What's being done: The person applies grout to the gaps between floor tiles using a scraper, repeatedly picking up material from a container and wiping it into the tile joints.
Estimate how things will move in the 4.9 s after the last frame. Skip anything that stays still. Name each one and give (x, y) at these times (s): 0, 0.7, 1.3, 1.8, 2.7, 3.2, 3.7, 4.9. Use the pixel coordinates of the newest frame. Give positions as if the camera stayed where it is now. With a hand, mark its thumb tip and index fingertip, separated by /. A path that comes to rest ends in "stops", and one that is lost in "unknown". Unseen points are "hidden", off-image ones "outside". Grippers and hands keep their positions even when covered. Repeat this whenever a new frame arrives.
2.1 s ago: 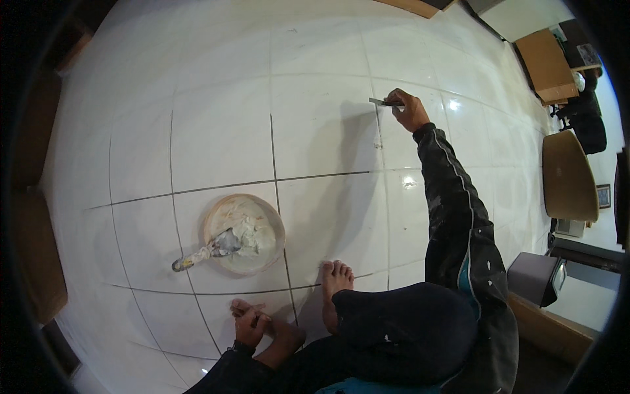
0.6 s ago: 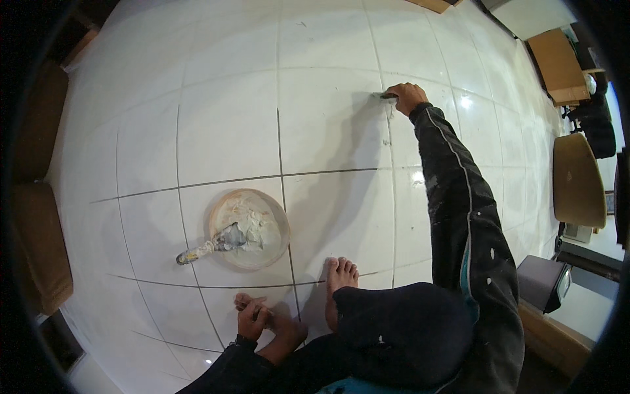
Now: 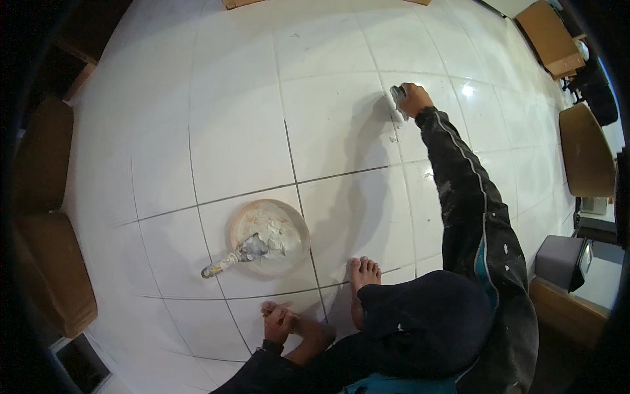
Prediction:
small flat gray grout scraper: (399, 98) (392, 78) (390, 122) (393, 108) (412, 124) (399, 127) (371, 135) (383, 146)
right hand: (402, 102)/(399, 94) (399, 86)/(392, 78) (405, 123)/(387, 120) (399, 118)/(395, 107) (425, 126)/(408, 124) (400, 144)/(398, 130) (388, 140)/(370, 138) (396, 151)/(387, 137)

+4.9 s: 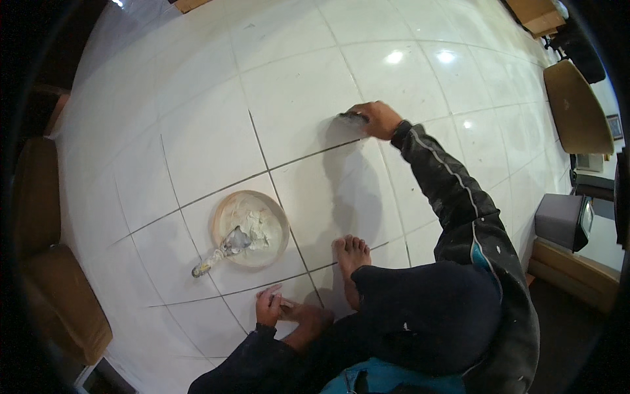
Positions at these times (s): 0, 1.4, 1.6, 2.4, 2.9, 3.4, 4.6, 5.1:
small flat gray grout scraper: (352, 119) (370, 131) (322, 173) (357, 128) (313, 153) (354, 130) (310, 150) (307, 163)
right hand: (366, 122)/(355, 110) (378, 150)/(372, 133) (341, 183)/(331, 170) (363, 148)/(361, 139) (330, 167)/(320, 156) (361, 150)/(356, 136) (321, 169)/(319, 154) (318, 180)/(306, 163)

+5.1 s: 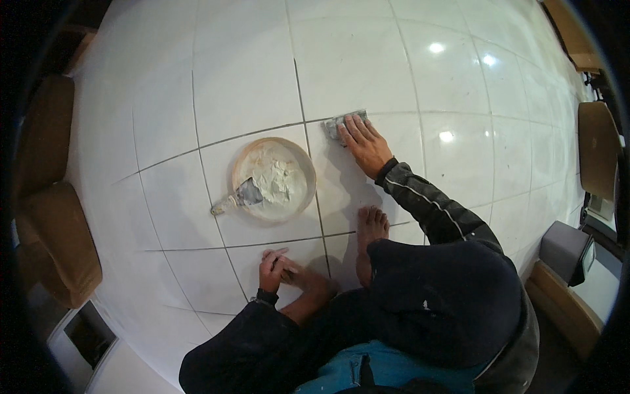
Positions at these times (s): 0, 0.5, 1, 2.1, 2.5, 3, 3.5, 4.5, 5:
small flat gray grout scraper: (344, 124) (385, 104) (308, 135) (387, 112) (400, 102) (317, 112) (312, 107) (311, 126) (326, 109)
right hand: (351, 143)/(342, 124) (388, 124)/(387, 116) (327, 141)/(320, 136) (408, 116)/(387, 120) (411, 117)/(406, 101) (322, 131)/(320, 117) (330, 117)/(311, 105) (319, 135)/(317, 135) (346, 103)/(332, 104)

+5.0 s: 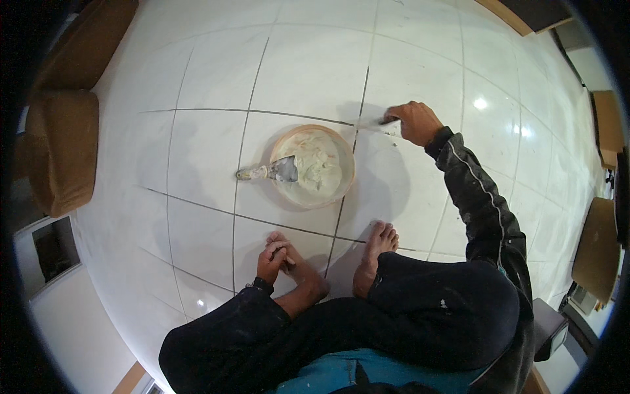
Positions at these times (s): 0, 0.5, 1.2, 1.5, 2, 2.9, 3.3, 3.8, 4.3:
small flat gray grout scraper: (382, 122) (370, 132) (369, 140) (365, 122) (365, 105) (372, 125) (394, 124) (397, 136) (392, 122)
right hand: (401, 124)/(388, 119) (379, 147)/(373, 141) (380, 147)/(370, 147) (378, 132)/(365, 129) (378, 115)/(368, 110) (393, 134)/(373, 135) (414, 131)/(394, 132) (413, 143)/(395, 141) (411, 137)/(397, 121)

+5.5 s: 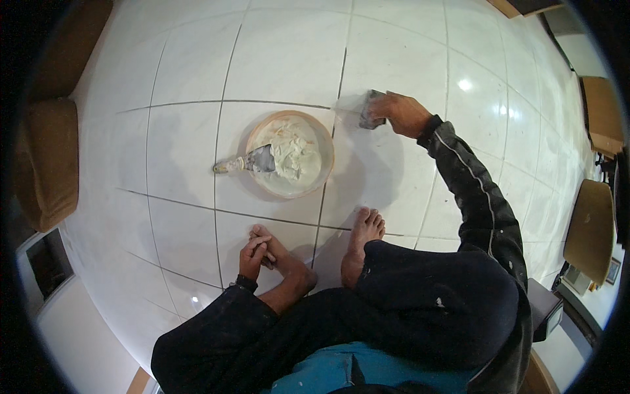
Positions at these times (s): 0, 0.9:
small flat gray grout scraper: (372, 109) (402, 125)
right hand: (392, 114)/(375, 114) (413, 124)/(408, 114)

